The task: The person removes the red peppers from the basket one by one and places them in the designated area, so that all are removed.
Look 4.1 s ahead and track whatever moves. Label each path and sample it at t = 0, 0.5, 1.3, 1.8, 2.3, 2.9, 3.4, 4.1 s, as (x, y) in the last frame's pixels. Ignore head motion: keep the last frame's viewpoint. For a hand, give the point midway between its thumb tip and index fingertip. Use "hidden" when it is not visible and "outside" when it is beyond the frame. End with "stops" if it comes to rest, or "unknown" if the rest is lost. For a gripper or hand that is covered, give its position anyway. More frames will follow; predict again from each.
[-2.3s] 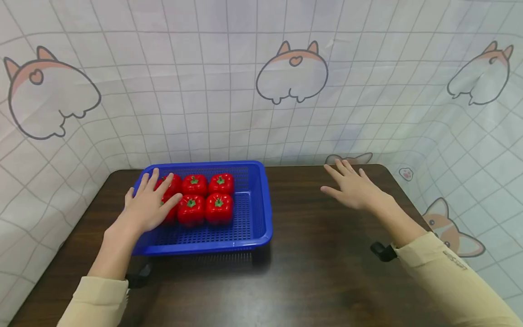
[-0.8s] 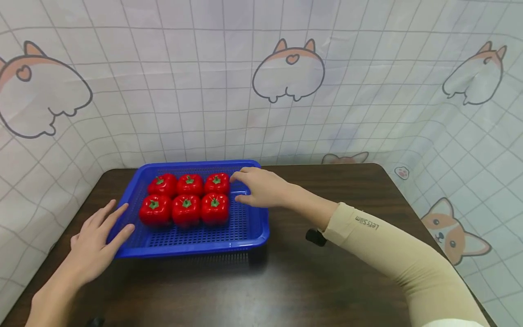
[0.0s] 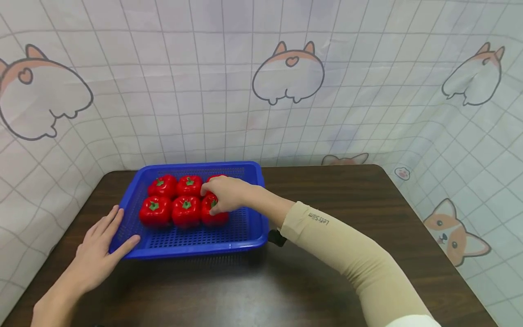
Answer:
red bell pepper: (214, 211) (213, 211) (215, 212) (223, 205) (236, 193) (262, 177) (281, 173) (291, 182)
right hand: (209, 204) (210, 207) (211, 210) (218, 202) (232, 190) (257, 174) (278, 170) (285, 180)

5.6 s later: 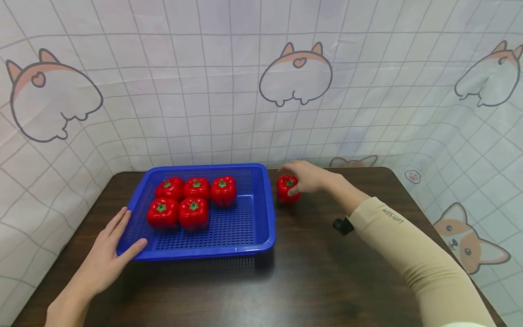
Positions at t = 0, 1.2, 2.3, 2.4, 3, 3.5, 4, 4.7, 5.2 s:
red bell pepper: (224, 191) (224, 191) (224, 191) (222, 192) (223, 191) (223, 191) (227, 182) (248, 166) (283, 161)
right hand: (282, 182) (243, 163) (217, 182) (217, 185) (219, 189) (219, 188) (224, 180) (247, 165) (280, 160)

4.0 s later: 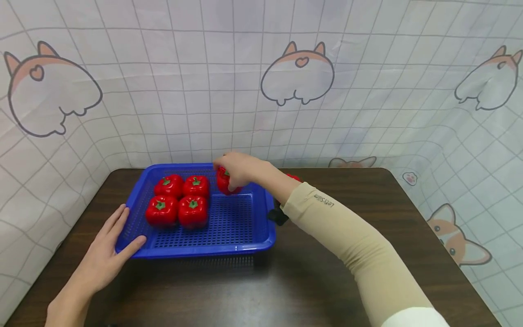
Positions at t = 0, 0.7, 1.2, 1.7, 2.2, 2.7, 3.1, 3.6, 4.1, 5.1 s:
red bell pepper: (229, 181) (251, 165) (285, 160) (311, 165) (320, 178) (317, 186) (314, 189) (312, 190) (312, 189) (317, 188)
right hand: (224, 178) (248, 164) (281, 159) (307, 163) (314, 174) (311, 183) (308, 186) (305, 187) (304, 185) (280, 166)

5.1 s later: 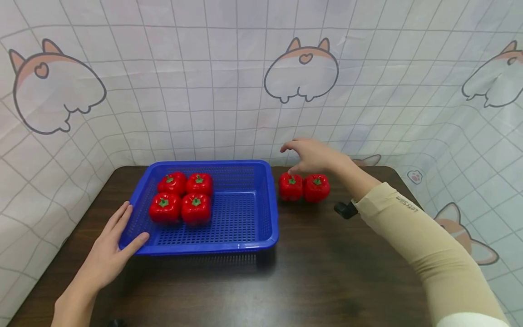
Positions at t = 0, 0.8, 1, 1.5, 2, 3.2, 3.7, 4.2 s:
red bell pepper: (196, 209) (196, 209) (196, 209) (196, 209) (197, 210) (200, 213) (205, 212) (213, 205)
right hand: (283, 164) (238, 171) (228, 176) (205, 193) (194, 204) (197, 215) (203, 213) (210, 205)

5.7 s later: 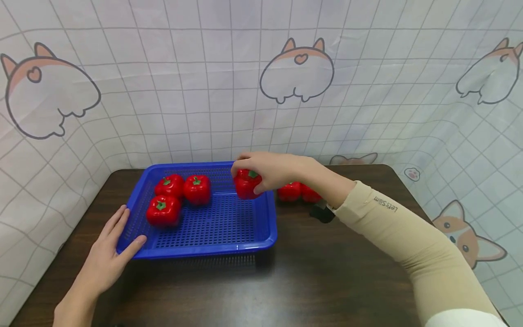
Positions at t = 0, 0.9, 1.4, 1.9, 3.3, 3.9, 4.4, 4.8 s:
red bell pepper: (249, 183) (298, 173) (323, 167) (343, 168) (339, 187) stops
right hand: (245, 185) (291, 175) (316, 167) (336, 168) (332, 183) (331, 181) (321, 167) (295, 158)

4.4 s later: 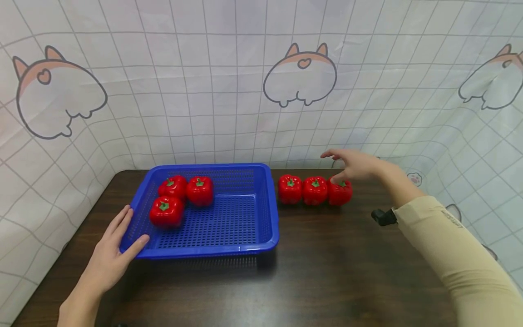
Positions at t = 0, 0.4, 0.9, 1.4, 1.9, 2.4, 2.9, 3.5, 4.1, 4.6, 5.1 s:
red bell pepper: (200, 192) (200, 192) (200, 192) (200, 192) (200, 192) (200, 192) (200, 194) (210, 197) (221, 191) (231, 188) (245, 180)
right hand: (323, 169) (297, 161) (266, 161) (235, 173) (215, 180) (200, 187) (199, 194) (208, 195) (219, 191) (229, 189) (242, 179)

